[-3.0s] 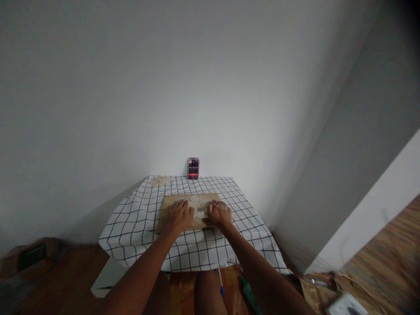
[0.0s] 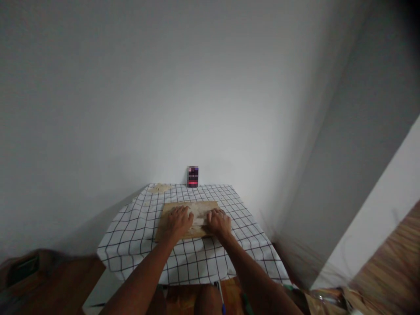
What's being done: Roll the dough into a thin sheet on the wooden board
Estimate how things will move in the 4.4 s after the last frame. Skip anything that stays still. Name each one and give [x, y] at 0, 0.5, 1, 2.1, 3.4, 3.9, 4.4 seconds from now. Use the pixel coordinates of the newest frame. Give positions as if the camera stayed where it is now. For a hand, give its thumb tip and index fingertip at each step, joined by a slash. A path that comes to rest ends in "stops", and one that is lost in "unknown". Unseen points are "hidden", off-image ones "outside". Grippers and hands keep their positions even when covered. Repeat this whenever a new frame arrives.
wooden rolling pin: [199, 221] [200, 216] [198, 211] [201, 215] [200, 212] [202, 214] [202, 220]
left hand: [190, 214]/[190, 210] [191, 201]/[190, 198] [191, 192]/[189, 195] [193, 206]/[191, 206] [193, 200]/[190, 202] [193, 207]/[190, 204] [194, 216]/[193, 210]
right hand: [210, 213]/[210, 217] [212, 202]/[211, 208] [209, 198]/[210, 203] [211, 207]/[209, 209] [209, 200]/[209, 204] [211, 206]/[210, 209] [212, 215]/[211, 218]

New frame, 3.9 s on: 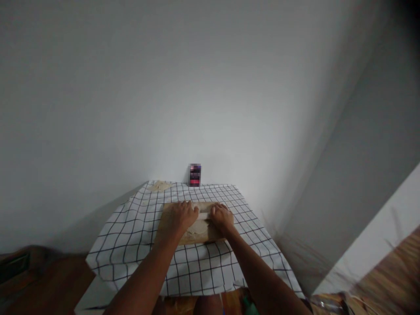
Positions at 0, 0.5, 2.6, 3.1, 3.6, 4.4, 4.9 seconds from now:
left hand: [195, 208]/[192, 205] [196, 219]/[194, 211] unknown
right hand: [215, 208]/[212, 211] [215, 218]/[214, 221] [216, 214]/[213, 216] [215, 211]/[213, 213] [211, 198]/[212, 201] [214, 201]/[213, 204] [212, 207]/[209, 206]

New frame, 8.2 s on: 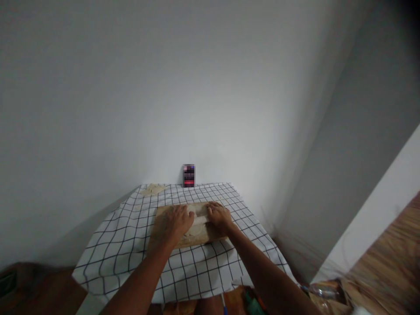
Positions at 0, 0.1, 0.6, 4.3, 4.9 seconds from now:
wooden rolling pin: [200, 220] [200, 221] [201, 222] [211, 231] [217, 233]
left hand: [190, 212]/[187, 208] [190, 214]/[187, 208] [191, 216]/[188, 212] [214, 202]/[217, 202] [218, 201]/[218, 204]
right hand: [209, 208]/[206, 207] [210, 209]/[207, 208] [211, 212]/[208, 213] [217, 237]/[213, 252] [218, 235]/[214, 250]

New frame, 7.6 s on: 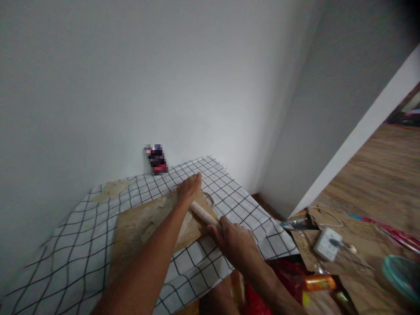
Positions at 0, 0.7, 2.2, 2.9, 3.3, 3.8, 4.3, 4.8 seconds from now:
wooden rolling pin: [205, 216] [208, 202] [206, 205] [205, 204] [204, 203] [205, 205] [205, 203] [188, 221]
left hand: [200, 176]/[201, 181] [163, 221]/[172, 215] [187, 242]/[187, 220] [143, 255]/[145, 236] [143, 257]/[145, 237] [140, 257]/[142, 238] [139, 259]/[143, 240] [134, 256]/[142, 240]
right hand: [211, 227]/[219, 230] [218, 218]/[221, 227] [215, 221]/[221, 229] unknown

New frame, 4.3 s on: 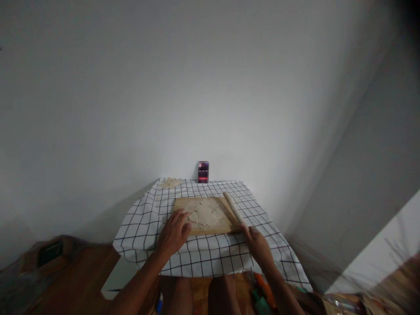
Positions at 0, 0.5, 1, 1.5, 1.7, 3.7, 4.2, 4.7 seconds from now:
wooden rolling pin: [235, 210] [222, 215] [210, 225] [211, 226] [213, 226] [206, 230] [214, 223] [211, 228]
left hand: [188, 224]/[190, 216] [186, 221]/[190, 215] [205, 201]/[207, 201] [218, 202]/[218, 202] [221, 200]/[221, 201] [209, 204]/[209, 200] stops
right hand: [241, 228]/[242, 236] [231, 230]/[235, 243] [218, 237]/[222, 241] [212, 232]/[216, 246] [216, 229]/[218, 247] [210, 242]/[206, 245] [235, 227]/[233, 232] [227, 238]/[225, 245]

